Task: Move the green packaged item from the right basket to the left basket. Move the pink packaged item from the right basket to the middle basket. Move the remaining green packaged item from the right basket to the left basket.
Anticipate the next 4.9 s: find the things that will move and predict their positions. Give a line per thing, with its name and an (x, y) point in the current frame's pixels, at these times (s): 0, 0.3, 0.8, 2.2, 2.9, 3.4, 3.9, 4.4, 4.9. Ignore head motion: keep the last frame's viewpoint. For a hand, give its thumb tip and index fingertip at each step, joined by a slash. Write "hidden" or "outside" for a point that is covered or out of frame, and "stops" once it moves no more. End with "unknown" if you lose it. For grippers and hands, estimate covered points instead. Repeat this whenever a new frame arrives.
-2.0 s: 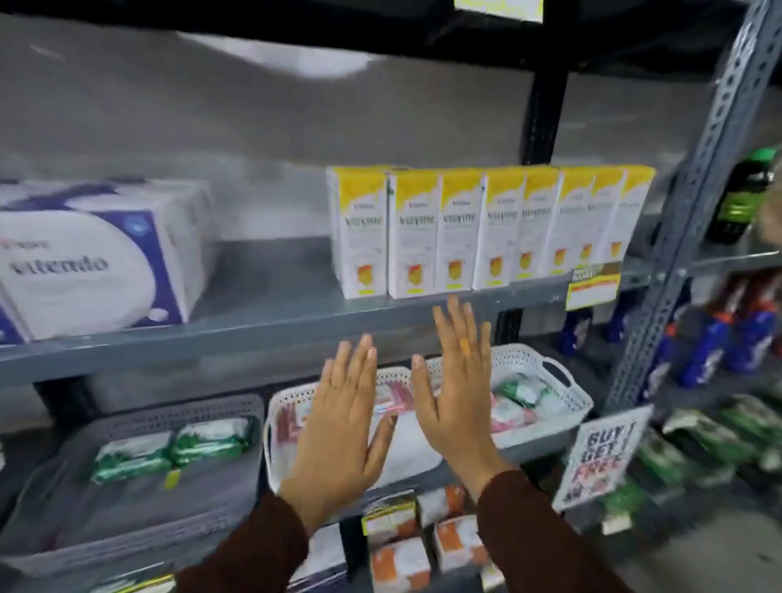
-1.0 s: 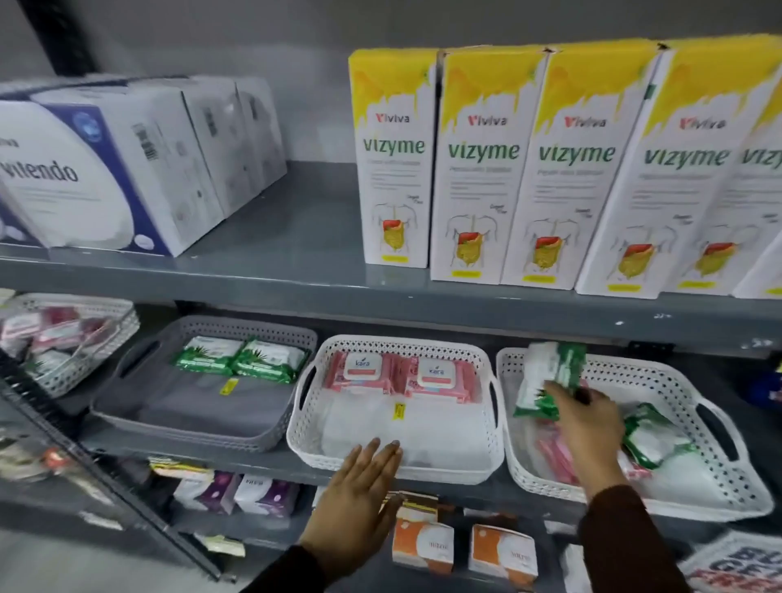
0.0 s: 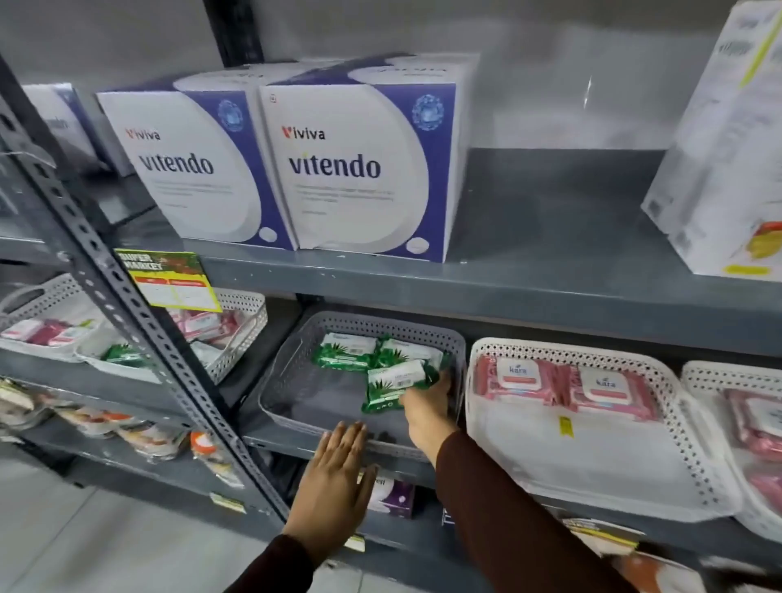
green wipes pack: (401, 384) (398, 399) stops
pink Kara wipes pack: (769, 487) (769, 487) outside (641, 452) stops
pink Kara wipes pack: (759, 422) (759, 422) (759, 422) outside (724, 380) (552, 453) (559, 453) stops
green wipes pack: outside outside outside outside outside outside outside outside (416, 376)
left hand: (373, 470)/(364, 433) (469, 476)/(461, 429) (686, 536)/(667, 495) (654, 528)/(624, 470) (562, 505)/(542, 453) (546, 505)/(527, 458) (660, 537)/(633, 481) (629, 529)/(611, 474) (408, 475)/(384, 439)
right hand: (406, 389)/(429, 374) (474, 391)/(479, 356) outside (747, 406)/(744, 410) (712, 411)/(759, 381) (577, 463)/(567, 446) outside outside (443, 412)/(435, 380)

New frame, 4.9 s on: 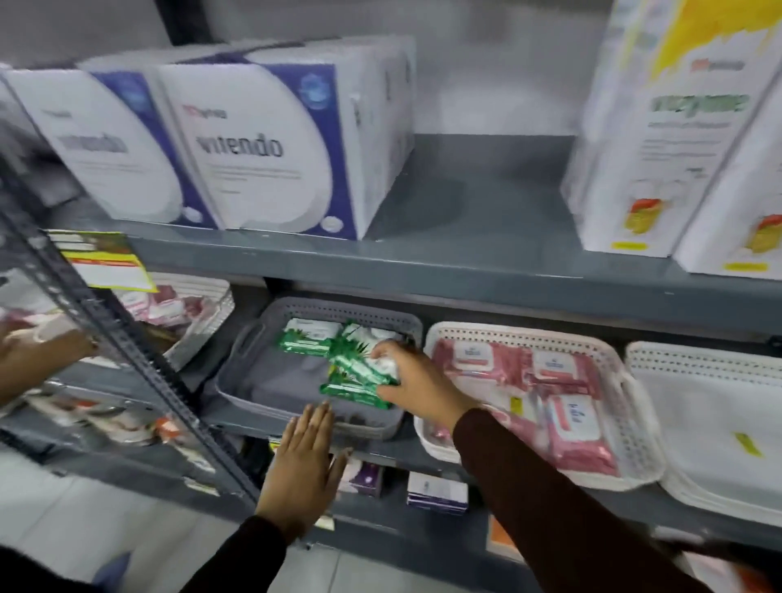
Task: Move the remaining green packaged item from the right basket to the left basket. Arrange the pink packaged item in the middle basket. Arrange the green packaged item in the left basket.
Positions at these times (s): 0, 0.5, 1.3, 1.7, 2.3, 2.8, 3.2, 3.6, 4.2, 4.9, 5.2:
pink Kara wipes pack: (578, 429) (578, 429) (574, 424) (561, 419) (555, 407) (567, 410) (567, 410) (554, 408) (549, 411) (556, 411) (556, 411)
pink Kara wipes pack: (511, 424) (511, 424) (495, 428) (492, 428) (492, 425) (478, 423) (466, 408) (465, 406) (474, 399) (480, 403) (480, 403)
green wipes pack: (365, 357) (285, 376) (285, 376) (285, 376) (285, 376) (285, 376) (285, 376) (285, 376) (285, 376) (293, 373) (281, 366)
left hand: (347, 449)/(330, 417) (332, 437)/(324, 408) (498, 438)/(501, 415) (494, 434)/(491, 411) (480, 443)/(493, 415) (461, 397)/(453, 412) (469, 422)/(450, 429) (480, 432)/(455, 422) (472, 403)/(483, 376) (280, 386)/(292, 380) (320, 391)/(339, 383)
right hand: (382, 389)/(375, 359) (359, 362)/(351, 362) (567, 441)/(560, 392) (541, 438)/(563, 402) (573, 429)/(547, 390) (517, 442)/(497, 412) (488, 430)/(491, 407) (540, 400)/(541, 380) (556, 428)/(538, 387) (393, 384)/(381, 369) (371, 395)/(357, 384)

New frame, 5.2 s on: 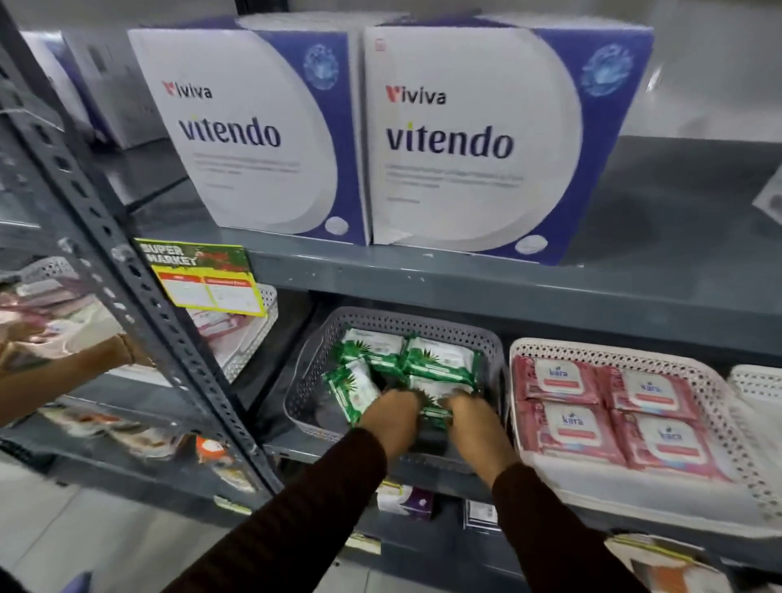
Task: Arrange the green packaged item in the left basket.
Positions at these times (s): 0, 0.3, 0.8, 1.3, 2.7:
green wipes pack: (436, 399) (434, 397) (433, 400) (428, 397) (451, 407)
green wipes pack: (354, 389) (354, 389) (364, 406) (362, 392) (380, 396)
left hand: (407, 419)/(425, 409) (396, 416)/(421, 399) (357, 405)/(377, 379) (375, 380)/(369, 346) (618, 471)/(591, 447)
right hand: (463, 424)/(442, 409) (455, 420)/(446, 416) (472, 430)/(444, 395) (418, 399)/(434, 369) (672, 475)/(654, 438)

